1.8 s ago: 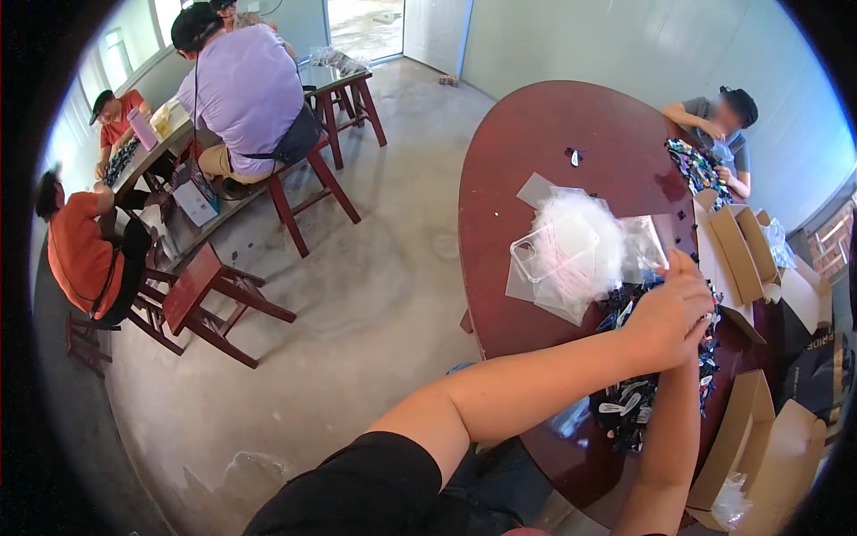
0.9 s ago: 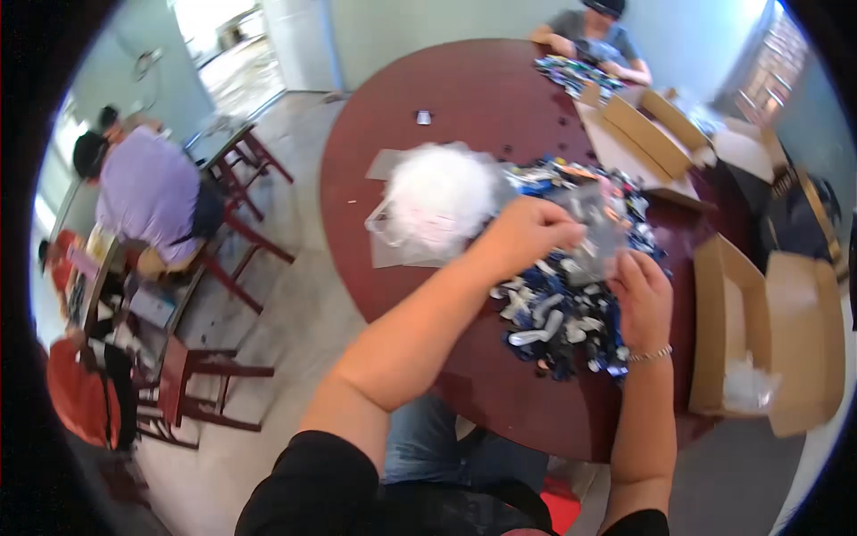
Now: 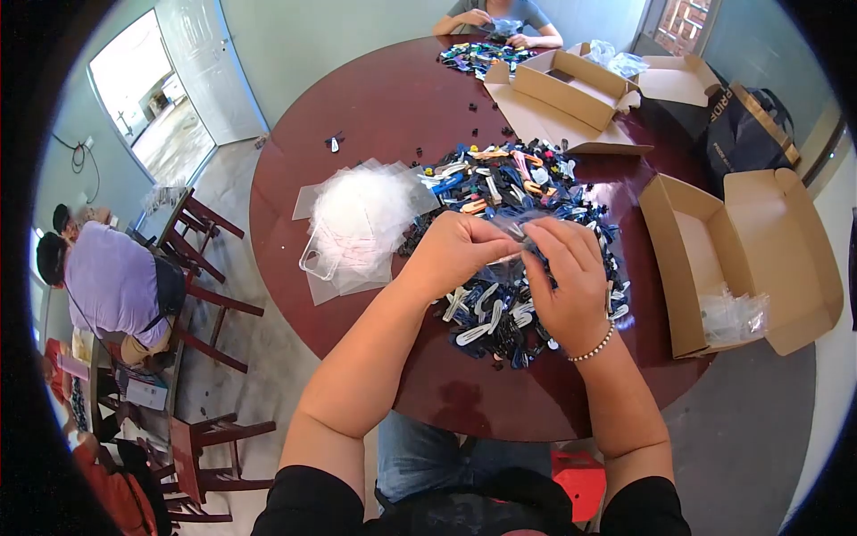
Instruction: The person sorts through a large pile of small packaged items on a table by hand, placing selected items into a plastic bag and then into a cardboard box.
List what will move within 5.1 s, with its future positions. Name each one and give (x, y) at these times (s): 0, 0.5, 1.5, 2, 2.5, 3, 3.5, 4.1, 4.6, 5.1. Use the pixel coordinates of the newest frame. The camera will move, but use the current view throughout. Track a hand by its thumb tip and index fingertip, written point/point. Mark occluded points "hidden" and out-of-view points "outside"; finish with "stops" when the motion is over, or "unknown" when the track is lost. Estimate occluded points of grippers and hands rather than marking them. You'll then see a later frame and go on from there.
clear plastic bag: (516, 239) (519, 254) (504, 266) (510, 257) (505, 227) (512, 237) (513, 235) (501, 216) stops
left hand: (509, 249)/(511, 251) (512, 254)/(513, 246) (501, 273)/(531, 224) (506, 267)/(508, 235) (496, 247)/(489, 212) (503, 253)/(499, 218) (507, 254)/(502, 218) (496, 236)/(487, 202) stops
right hand: (530, 255)/(533, 228) (540, 257)/(542, 253) (514, 296)/(500, 277) (525, 281)/(523, 261) (491, 368)/(479, 351) (538, 297)/(531, 277) (548, 261)/(544, 246) (472, 341)/(466, 331) (501, 297)/(497, 288) (502, 353)/(503, 338)

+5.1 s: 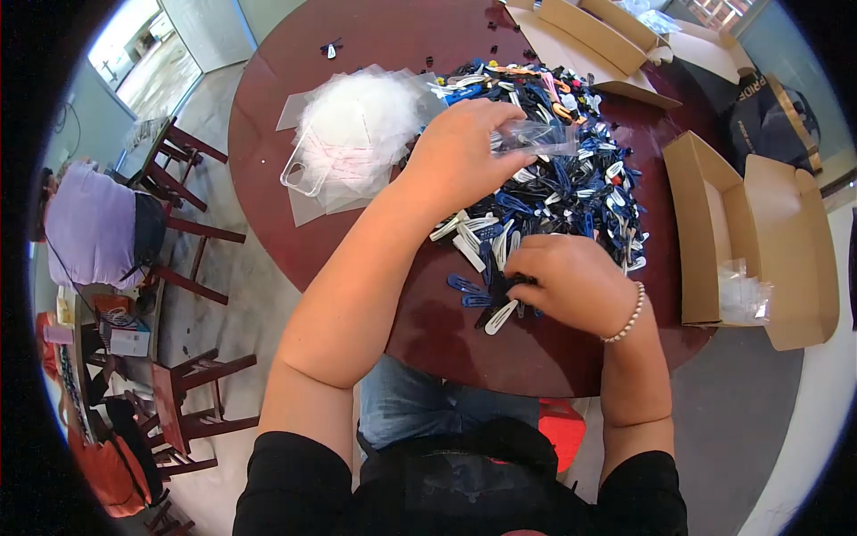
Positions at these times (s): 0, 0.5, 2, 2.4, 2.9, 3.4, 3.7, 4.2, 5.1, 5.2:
clear plastic bag: (536, 138) (537, 140) (538, 141) (532, 139) (540, 150) (542, 162) (544, 141) (515, 100) (477, 76) (478, 77)
blue hair clip: hidden hidden hidden hidden hidden (552, 173) (539, 143) hidden hidden hidden
small black claw clip: hidden hidden hidden (582, 215) (646, 164) hidden hidden hidden hidden hidden
left hand: (528, 159)/(518, 123) (525, 159)/(518, 121) (531, 159)/(530, 115) (528, 157)/(521, 114) (532, 168)/(530, 120) (538, 183)/(545, 135) (542, 164)/(533, 120) (524, 125)/(511, 104) (487, 94)/(472, 77) (487, 94)/(472, 75)
right hand: (517, 294)/(520, 277) (504, 285)/(501, 278) (593, 204)/(598, 188) (581, 227)/(594, 220) (623, 172)/(633, 157) (573, 188)/(578, 168) (640, 160)/(638, 147) (623, 187)/(629, 175) (537, 219)/(537, 205) (547, 217)/(548, 204)

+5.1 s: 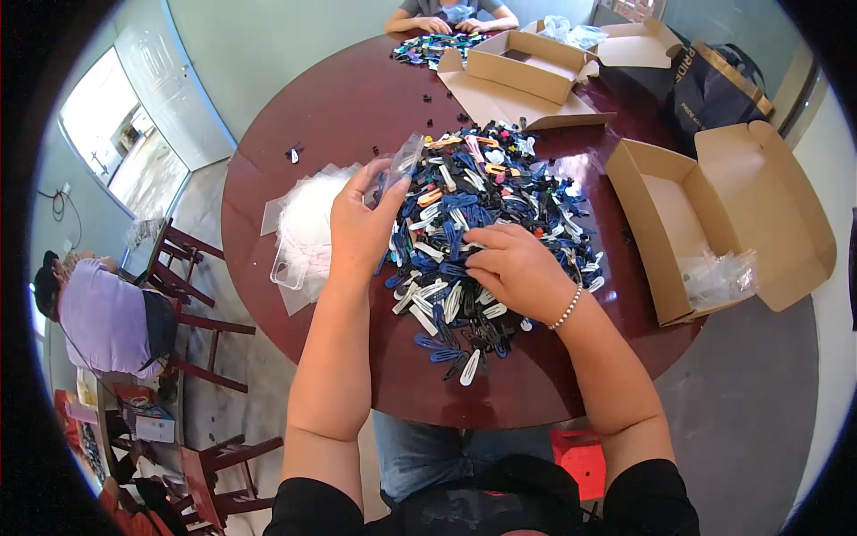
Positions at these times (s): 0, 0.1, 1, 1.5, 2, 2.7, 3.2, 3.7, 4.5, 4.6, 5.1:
clear plastic bag: (395, 167) (397, 168) (423, 179) (421, 178) (426, 184) (428, 183) (429, 186) (430, 187) (433, 192) (433, 192) (416, 180)
left hand: (405, 182)/(393, 168) (405, 181)/(393, 166) (432, 195)/(413, 175) (428, 194)/(410, 175) (432, 198)/(418, 178) (433, 199)/(421, 182) (435, 202)/(423, 183) (435, 203)/(422, 184) (436, 206)/(424, 184) (435, 206)/(424, 185) (422, 194)/(407, 176)
right hand: (473, 274)/(471, 262) (482, 269)/(481, 258) (516, 221)/(518, 193) (544, 231)/(543, 212) (534, 270)/(536, 234) (563, 214)/(561, 209) (582, 223)/(586, 219) (562, 241)/(570, 233) (587, 202)/(588, 203) (598, 197)/(597, 197) (556, 202)/(554, 194)

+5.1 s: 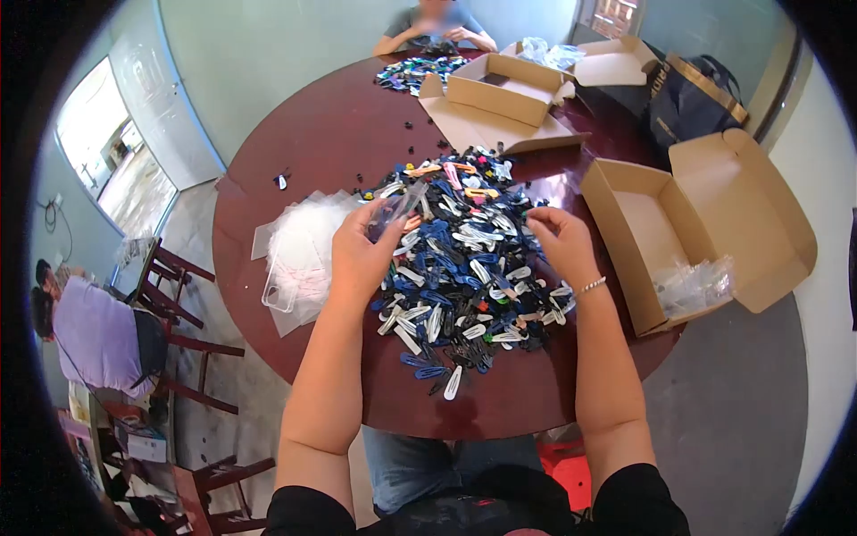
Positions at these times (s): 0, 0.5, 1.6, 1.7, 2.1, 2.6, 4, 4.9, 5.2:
clear plastic bag: (398, 209) (364, 193) (380, 199) (391, 204) (405, 209) (432, 233) (442, 247) (648, 226) (673, 280)
orange hair clip: hidden hidden (497, 238) (502, 236) (514, 236) (493, 226) (432, 258) (643, 223) hidden
blue hair clip: hidden hidden hidden hidden hidden (416, 234) hidden (645, 230) hidden
left hand: (403, 222)/(389, 205) (368, 208)/(355, 193) (386, 216)/(372, 200) (393, 220)/(379, 203) (406, 225)/(390, 204) (421, 245)/(416, 206) (447, 263)/(443, 220) (432, 236)/(430, 222) (432, 239)/(429, 227)
right hand: (530, 225)/(529, 217) (440, 189)/(469, 162) (485, 251)/(480, 217) (492, 250)/(487, 218) (509, 241)/(500, 225) (503, 232)/(492, 218) (474, 257)/(462, 225) (678, 203)/(682, 208) (677, 263)/(684, 264)

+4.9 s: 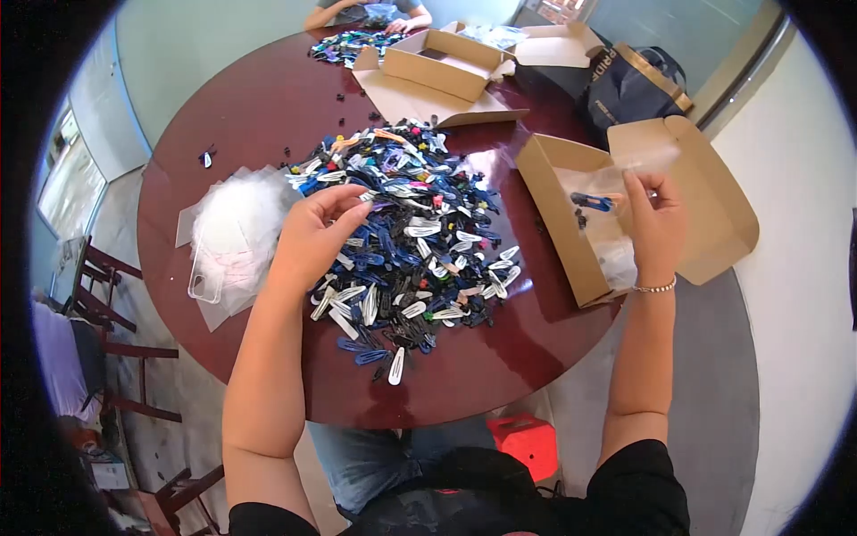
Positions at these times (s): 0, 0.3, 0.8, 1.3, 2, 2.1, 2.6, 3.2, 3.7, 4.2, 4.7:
clear plastic bag: (595, 198) (617, 252) (632, 256) stops
clear plastic bag: hidden hidden hidden hidden (258, 220) (259, 222) (273, 171) (347, 181) (371, 199) (397, 215) (392, 238)
left hand: (367, 208)/(364, 194) (367, 211)/(363, 199) (338, 190)/(338, 185) (282, 181)/(269, 173) (303, 186)/(293, 180) (300, 186)/(294, 180) (296, 177)/(292, 170) (336, 183)/(348, 179) (370, 220)/(371, 225) (381, 238)/(380, 229) (381, 258)/(394, 216)
right hand: (627, 177)/(630, 182) (620, 236)/(627, 237) (551, 233)/(561, 211) (274, 230)/(267, 205) (250, 206)/(268, 198) (248, 206)/(264, 202) (295, 153)/(305, 166) (367, 230)/(363, 224) (392, 231)/(373, 204) (391, 237)/(385, 224) (388, 272)/(376, 261)

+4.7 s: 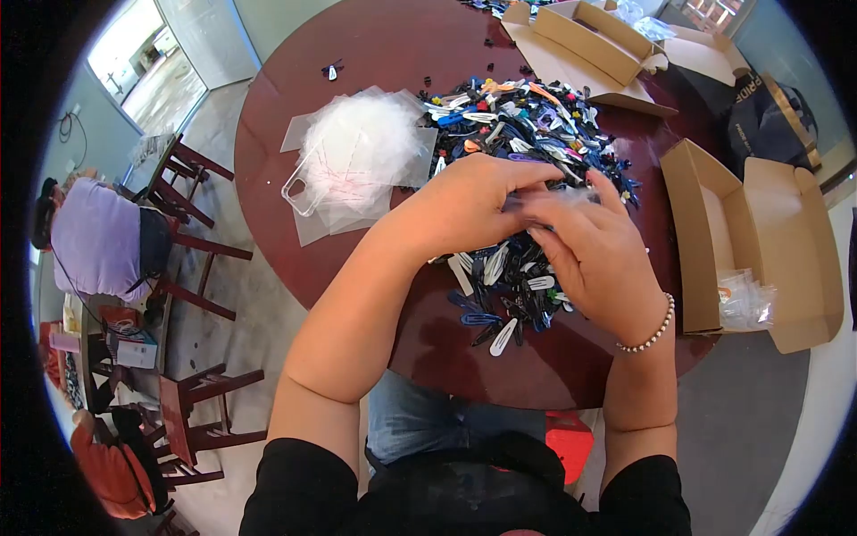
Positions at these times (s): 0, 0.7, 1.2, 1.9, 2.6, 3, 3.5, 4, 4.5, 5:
clear plastic bag: (552, 201) (539, 165) (523, 139) (522, 140) (526, 139) (532, 140) (543, 193) (504, 115) (512, 122) (535, 144)
white hair clip: hidden hidden hidden (450, 282) (432, 285) (527, 191) (554, 193) (501, 174) (500, 177) (495, 169)
left hand: (532, 219)/(558, 178) (518, 203)/(516, 171) (511, 175)/(500, 147) (511, 176)/(500, 149) (514, 179)/(503, 151) (522, 188)/(519, 155) (533, 233)/(549, 195) (522, 151)/(522, 142) (527, 157)/(524, 149) (538, 189)/(533, 166)
right hand: (543, 238)/(534, 221) (558, 209)/(563, 187) (466, 280)/(450, 251) (492, 236)/(488, 220) (455, 295)/(437, 282) (538, 207)/(530, 175) (572, 206)/(566, 181) (578, 218)/(575, 205) (560, 219)/(553, 203) (590, 182)/(593, 162)

